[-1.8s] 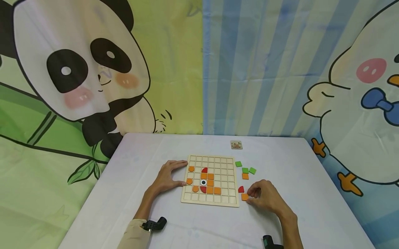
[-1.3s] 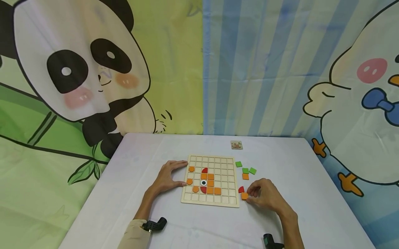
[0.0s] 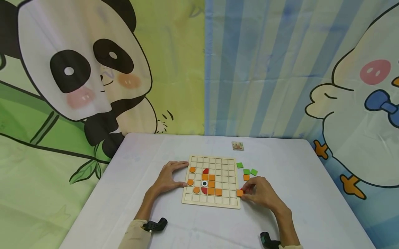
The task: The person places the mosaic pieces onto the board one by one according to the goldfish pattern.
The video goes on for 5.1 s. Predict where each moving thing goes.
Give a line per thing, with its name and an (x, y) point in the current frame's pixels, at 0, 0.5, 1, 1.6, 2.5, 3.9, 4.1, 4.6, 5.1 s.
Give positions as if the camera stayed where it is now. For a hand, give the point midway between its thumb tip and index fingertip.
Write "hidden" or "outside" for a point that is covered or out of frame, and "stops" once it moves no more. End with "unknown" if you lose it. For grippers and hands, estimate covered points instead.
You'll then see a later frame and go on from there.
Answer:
orange square tile: (240, 193) (237, 192) (234, 190) (231, 189) (225, 186) (219, 184) stops
right hand: (242, 196) (238, 195) (235, 193) (232, 192) (225, 188) (219, 188) (219, 187) (219, 187) (228, 186)

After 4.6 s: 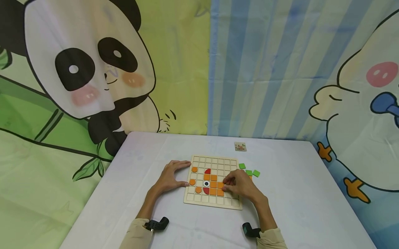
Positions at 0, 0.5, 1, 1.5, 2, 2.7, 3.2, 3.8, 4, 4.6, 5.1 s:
orange square tile: hidden hidden hidden (249, 178) (249, 179) (250, 181) (250, 183) (250, 183) (250, 184) (245, 183) (239, 182)
right hand: (221, 188) (230, 187) (237, 185) (245, 182) (249, 181) (250, 184) (251, 186) (251, 187) (250, 186) (246, 185) (241, 185)

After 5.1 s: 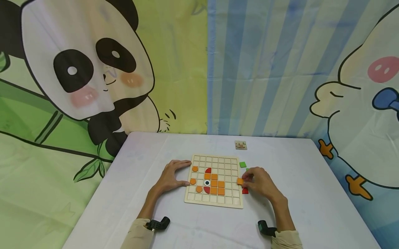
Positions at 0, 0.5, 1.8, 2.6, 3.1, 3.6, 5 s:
orange square tile: (240, 181) (238, 181) (230, 180) (225, 178) (223, 177) stops
right hand: (241, 183) (240, 184) (231, 183) (226, 181) (224, 179) (222, 179) (241, 189)

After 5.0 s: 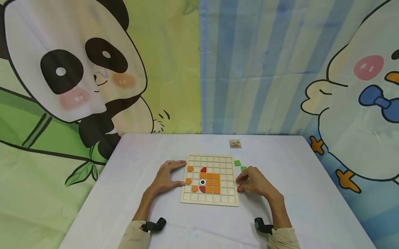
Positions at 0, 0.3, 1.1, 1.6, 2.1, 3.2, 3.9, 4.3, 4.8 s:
red quarter-circle tile: (240, 190) (240, 190) (243, 188) (242, 190) (244, 189) (231, 188) (228, 190) stops
right hand: (236, 188) (240, 190) (242, 190) (242, 192) (241, 193) (227, 192) (228, 191) (227, 192) (225, 192)

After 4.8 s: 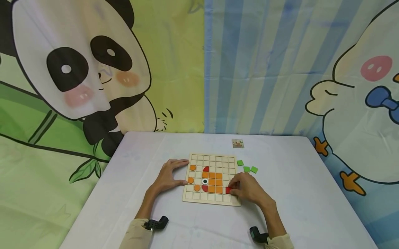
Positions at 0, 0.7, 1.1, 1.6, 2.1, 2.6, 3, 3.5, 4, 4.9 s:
right hand: (228, 192) (225, 192) (224, 192) (226, 189) (237, 186) (243, 183) (250, 178) (256, 171) stops

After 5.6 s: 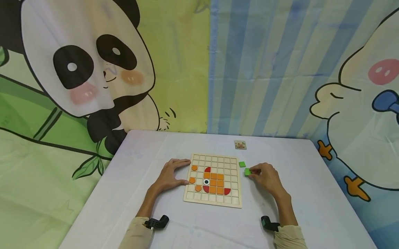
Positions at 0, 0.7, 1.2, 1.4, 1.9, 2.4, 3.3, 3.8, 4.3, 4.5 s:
green square tile: (247, 172) (240, 172) (238, 172) (237, 172) (236, 171) stops
right hand: (249, 175) (241, 174) (239, 175) (239, 174) (237, 173) (235, 173) (238, 173) (247, 172) (250, 173) (250, 173)

